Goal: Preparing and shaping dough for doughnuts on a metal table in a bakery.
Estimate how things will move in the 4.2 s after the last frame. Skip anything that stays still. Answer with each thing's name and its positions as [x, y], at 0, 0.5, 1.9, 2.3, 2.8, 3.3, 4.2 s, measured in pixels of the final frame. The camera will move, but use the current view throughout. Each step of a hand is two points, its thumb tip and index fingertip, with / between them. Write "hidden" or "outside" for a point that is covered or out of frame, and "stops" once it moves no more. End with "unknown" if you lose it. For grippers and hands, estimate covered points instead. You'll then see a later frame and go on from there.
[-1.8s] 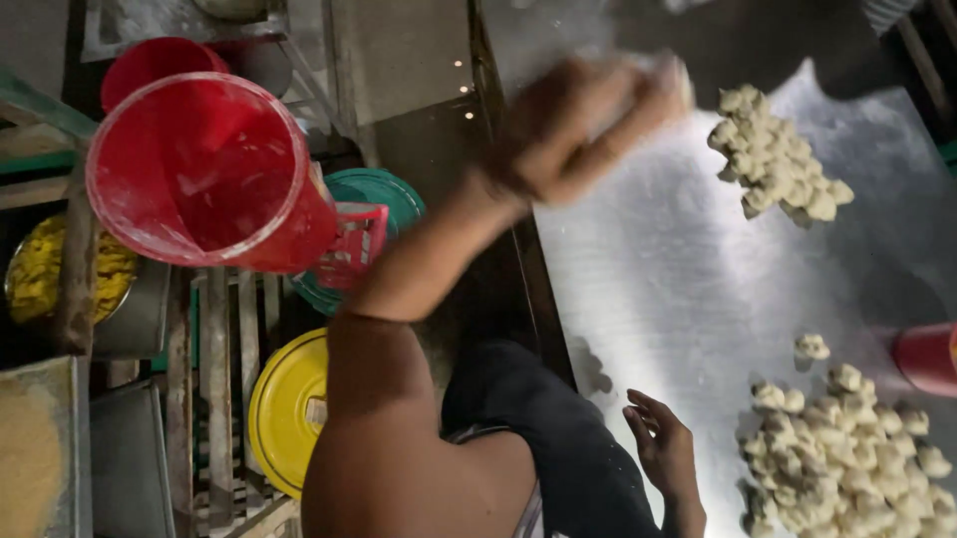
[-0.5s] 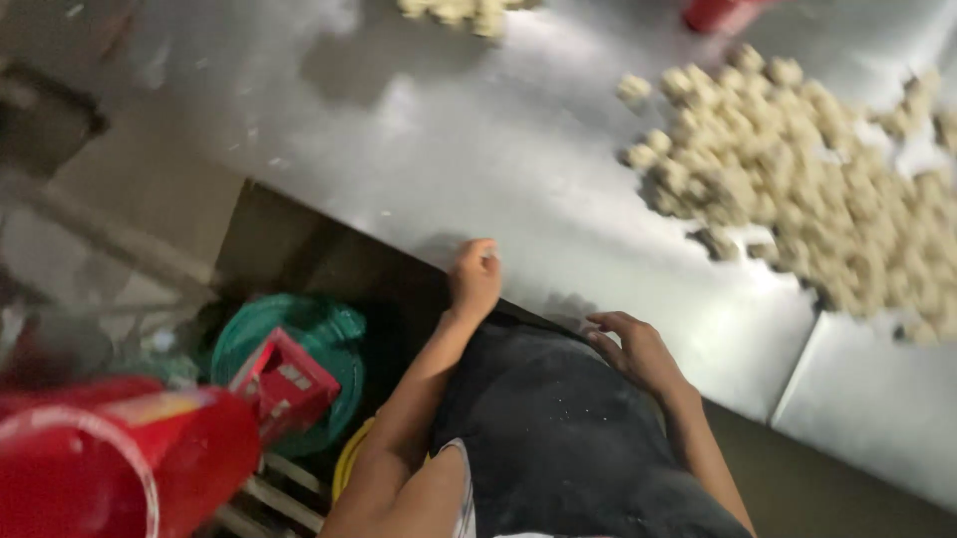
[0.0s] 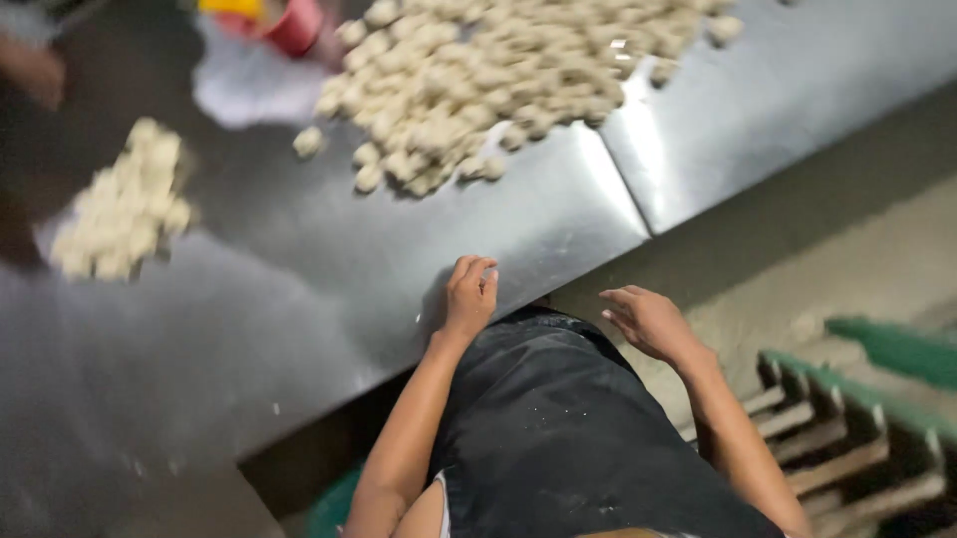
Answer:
left hand: [494, 274]/[494, 263] [607, 250]/[614, 238] outside outside outside outside outside
right hand: [605, 314]/[602, 296] [681, 358]/[682, 342] outside outside outside outside outside

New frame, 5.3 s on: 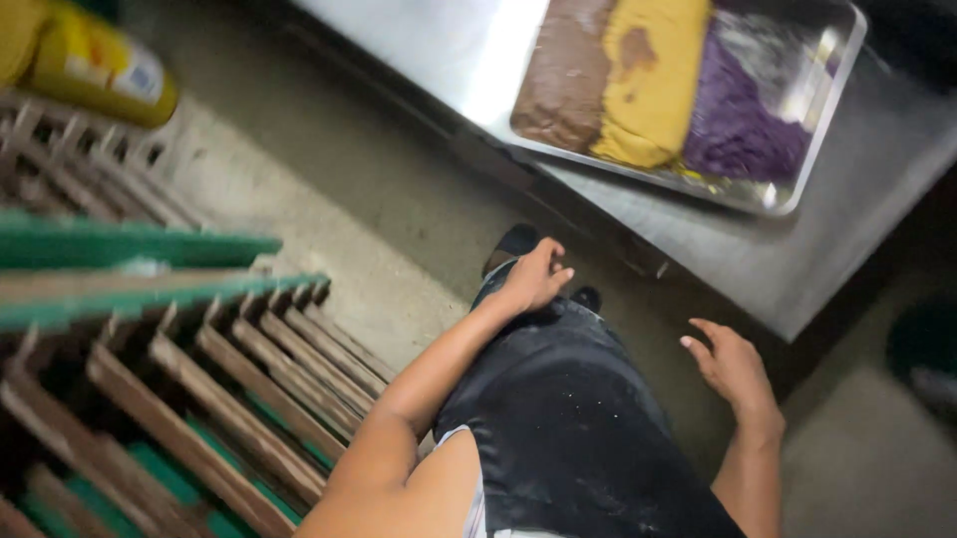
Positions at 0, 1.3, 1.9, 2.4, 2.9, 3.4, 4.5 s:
metal tray of colored doughs: [685, 87] [685, 87] [685, 87] [685, 87] outside outside outside
left hand: [570, 273]/[558, 251] [554, 201]/[538, 197] [528, 140]/[514, 137] [577, 65]/[577, 80] [560, 41]/[564, 57] [558, 21]/[561, 28] [565, 11]/[568, 19]
right hand: [686, 340]/[696, 319] [662, 208]/[658, 189] outside outside outside outside outside

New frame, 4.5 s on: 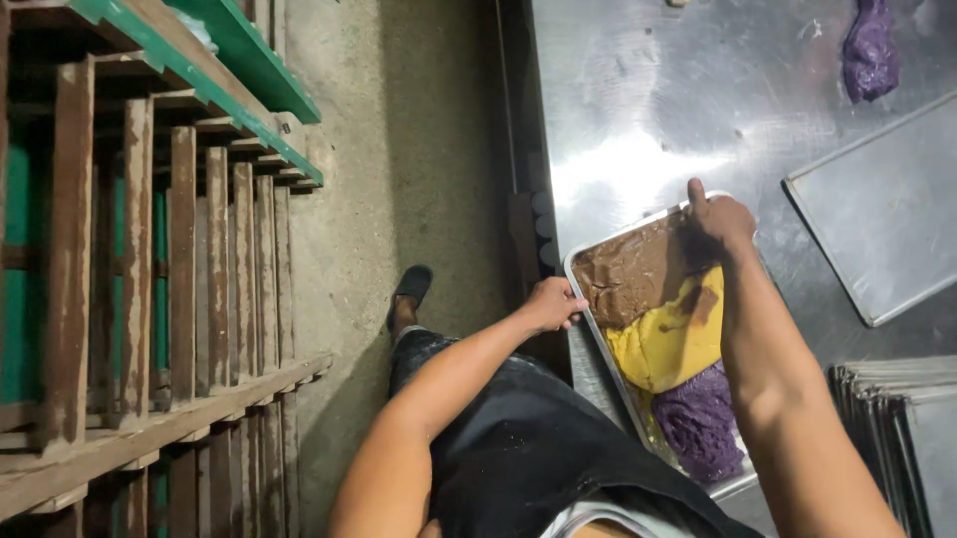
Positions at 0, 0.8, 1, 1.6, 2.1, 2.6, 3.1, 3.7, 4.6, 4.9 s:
lump of brown dough: [655, 260] [655, 260] [655, 260] [655, 260] [654, 276] [644, 263] [647, 251] [653, 251] [653, 251] [664, 237]
metal tray of colored doughs: [695, 344] [699, 320] [704, 315] [690, 320] [708, 350] [708, 324] [714, 307] [713, 303] [692, 288] [692, 288]
left hand: [586, 302]/[582, 304] [585, 299]/[575, 288] [584, 301]/[579, 293] [584, 301]/[571, 286] [600, 340]/[592, 321] [603, 331]/[587, 322] [607, 324]/[588, 319] [612, 313]/[597, 317] [622, 215]/[635, 230] [636, 213]/[664, 221]
right hand: [691, 182]/[706, 211] [715, 203]/[738, 213] [715, 180]/[733, 205] [687, 186]/[702, 191] [691, 196]/[708, 222] [666, 243]/[694, 240] [651, 200]/[653, 224] [645, 195]/[663, 216] [616, 207]/[620, 207] [622, 203]/[645, 198]

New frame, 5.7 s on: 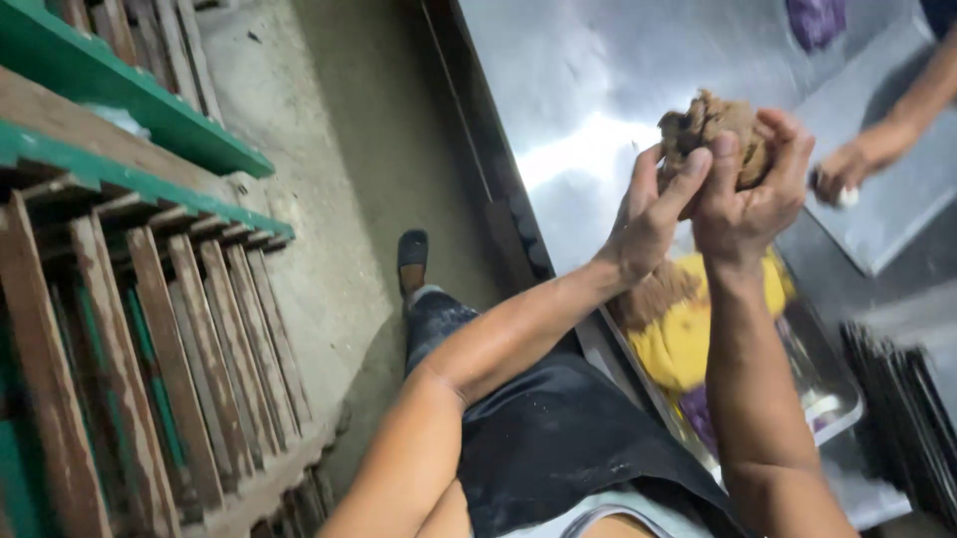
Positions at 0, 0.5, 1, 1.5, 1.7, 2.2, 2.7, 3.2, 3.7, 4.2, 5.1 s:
lump of brown dough: [718, 145] [762, 80] [798, 57] outside outside outside outside outside outside outside outside
left hand: [703, 162]/[698, 140] [765, 77]/[748, 82] [811, 22]/[812, 67] outside outside outside outside outside outside outside outside
right hand: [726, 139]/[759, 121] [791, 50]/[826, 68] [872, 29]/[857, 55] outside outside outside outside outside outside outside outside

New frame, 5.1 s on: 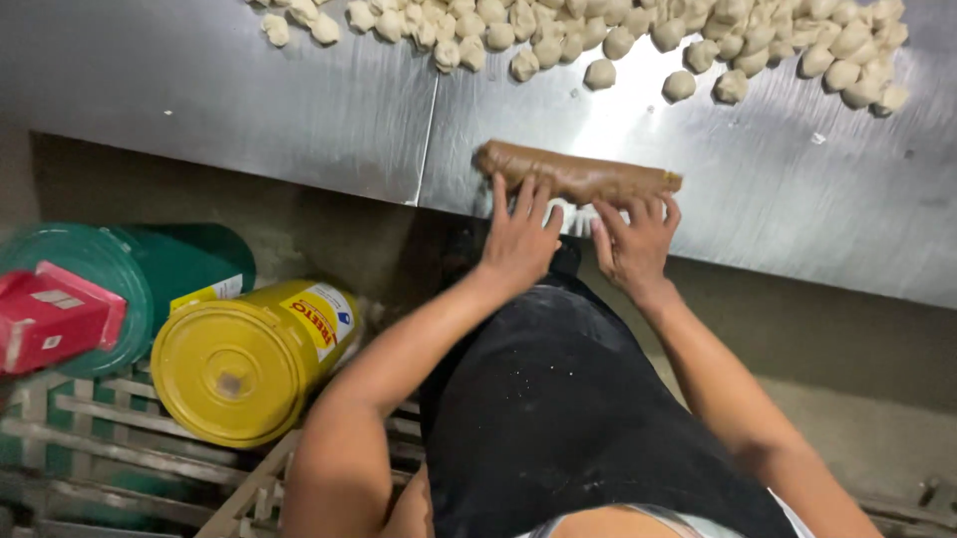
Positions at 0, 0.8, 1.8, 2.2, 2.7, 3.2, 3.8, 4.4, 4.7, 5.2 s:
lump of brown dough: [577, 175] [608, 181] [552, 192] [539, 227] [547, 148] [535, 211] [469, 187] [463, 196] [477, 195] [494, 214]
left hand: [557, 247]/[555, 204] [579, 244]/[595, 173] [552, 205]/[568, 141] [537, 276]/[526, 221] [556, 171]/[555, 90] [488, 220]/[502, 174] [441, 205]/[445, 163] [503, 277]/[507, 201] [514, 204]/[519, 161] [501, 251]/[506, 210]
right hand: [595, 225]/[602, 192] [677, 208]/[686, 176] [583, 186]/[595, 160] [545, 248]/[559, 225] [562, 160]/[578, 130] [593, 246]/[581, 195] [501, 251]/[518, 203] [522, 242]/[529, 194] [536, 224]/[554, 185] [571, 259]/[599, 223]

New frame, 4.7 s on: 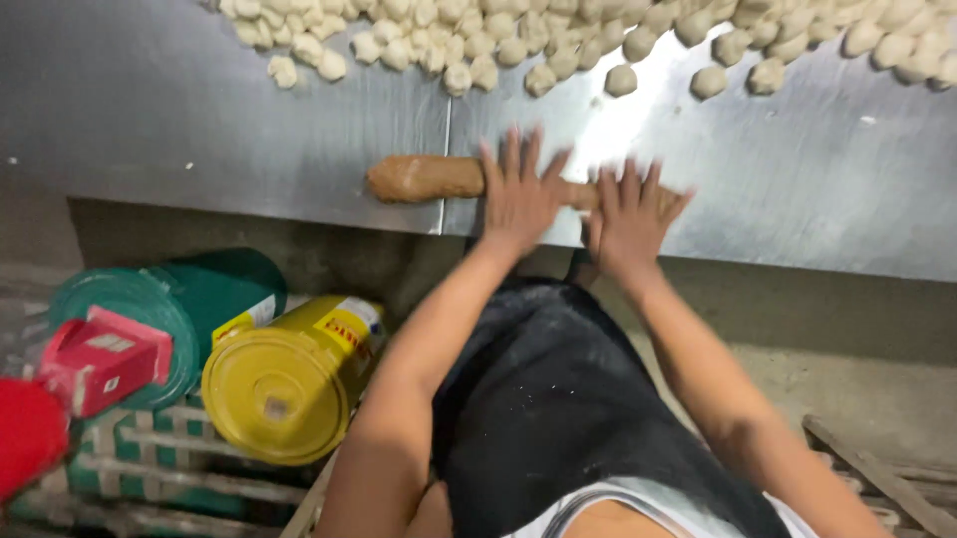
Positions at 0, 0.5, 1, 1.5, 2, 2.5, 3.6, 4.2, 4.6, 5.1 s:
lump of brown dough: [523, 187] [543, 206] [522, 259] stops
left hand: [562, 194]/[564, 148] [552, 245]/[554, 201] [452, 211]/[397, 156] [651, 332]/[658, 272] [740, 342]/[748, 325] [924, 430]/[921, 412] outside outside outside outside
right hand: [587, 213]/[604, 169] [629, 247]/[658, 205] [494, 186]/[457, 191] [588, 294]/[569, 283] outside/[944, 523] outside/[843, 530] outside outside outside outside

